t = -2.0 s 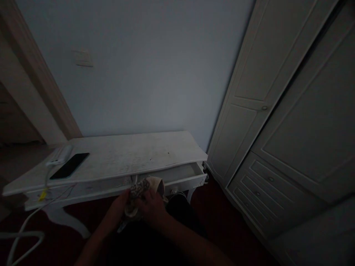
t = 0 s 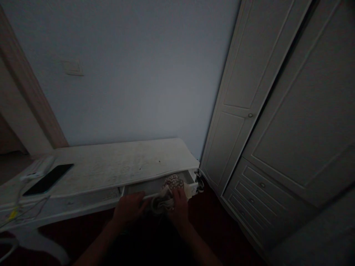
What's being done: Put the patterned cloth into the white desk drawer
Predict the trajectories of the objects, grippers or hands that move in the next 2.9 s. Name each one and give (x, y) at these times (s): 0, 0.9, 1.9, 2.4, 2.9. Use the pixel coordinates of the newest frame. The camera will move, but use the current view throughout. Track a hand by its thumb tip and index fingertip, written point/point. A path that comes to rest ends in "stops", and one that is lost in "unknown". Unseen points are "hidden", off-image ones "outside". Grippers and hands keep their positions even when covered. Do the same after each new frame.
patterned beige and brown cloth: (172, 191) (127, 206) (156, 213) (183, 204) (157, 196)
right hand: (169, 203)/(171, 191) (125, 219)/(126, 195) (145, 225)/(145, 220) (181, 207)/(179, 203) (157, 210)/(155, 198)

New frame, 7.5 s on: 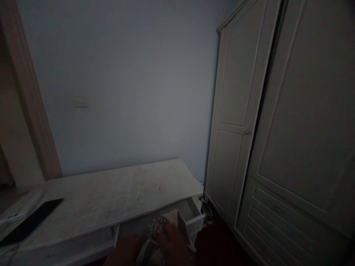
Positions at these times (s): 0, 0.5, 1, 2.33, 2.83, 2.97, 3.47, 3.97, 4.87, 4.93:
patterned beige and brown cloth: (162, 232) (193, 238) hidden (146, 252) outside outside outside (99, 265) outside outside
white desk drawer: (158, 222) (158, 222) (158, 222) (162, 224) (162, 246) (160, 248) stops
right hand: (158, 248)/(155, 230) (194, 236)/(196, 221) unknown

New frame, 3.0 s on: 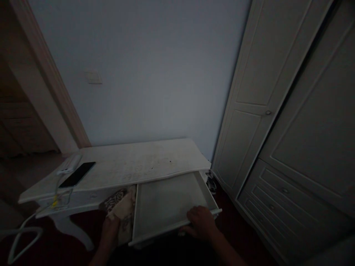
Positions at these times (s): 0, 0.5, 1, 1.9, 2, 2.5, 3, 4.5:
patterned beige and brown cloth: (121, 210) (127, 221) (127, 207) (126, 214) (125, 219) (162, 216) (171, 195) (244, 208)
left hand: (122, 204)/(123, 207) (132, 219)/(130, 217) (133, 196)/(134, 205) (134, 202)/(132, 210) (132, 208)/(130, 217) (158, 216)/(158, 210) (168, 207)/(172, 189) (233, 215)/(240, 209)

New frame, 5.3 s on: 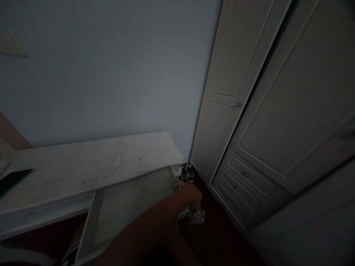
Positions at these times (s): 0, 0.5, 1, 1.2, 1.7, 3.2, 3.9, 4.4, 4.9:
patterned beige and brown cloth: (187, 192) (176, 187) (129, 189) (128, 198) (129, 190) (152, 199) (141, 201) (123, 191) (146, 202)

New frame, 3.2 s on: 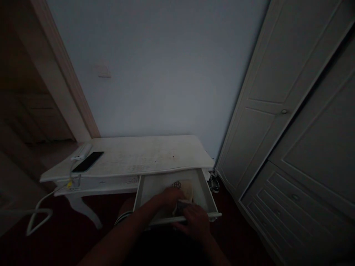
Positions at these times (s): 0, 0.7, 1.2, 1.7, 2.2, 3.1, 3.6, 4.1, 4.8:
patterned beige and brown cloth: (182, 196) (172, 195) (158, 182) (177, 197) (161, 193) (191, 193) (165, 185) (152, 206) (178, 220)
left hand: (177, 208)/(182, 203) (169, 206)/(176, 199) (155, 190)/(160, 178) (172, 209)/(181, 199) (156, 206)/(166, 190) (190, 194)/(194, 188) (165, 176)/(169, 171) (161, 201)/(159, 200) (169, 234)/(179, 216)
right hand: (172, 223)/(183, 215) (173, 222)/(184, 216) (171, 224)/(184, 217) (172, 224)/(184, 215) (171, 224)/(185, 217) (171, 225)/(182, 214) (170, 225)/(184, 217) (182, 225)/(189, 217) (206, 217)/(207, 200)

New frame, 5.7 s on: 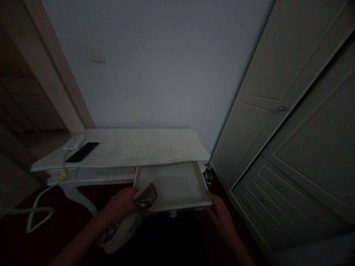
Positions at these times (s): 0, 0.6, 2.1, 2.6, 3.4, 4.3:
patterned beige and brown cloth: (172, 194) (139, 179) hidden (177, 219) (163, 223) (208, 216)
white desk drawer: (170, 188) (168, 189) (171, 191) (170, 191) (170, 191) (167, 195)
right hand: (207, 206)/(205, 192) (196, 207)/(195, 200) (200, 214)/(213, 195) (205, 211)/(213, 201) (205, 212)/(211, 201) (211, 214)/(212, 204)

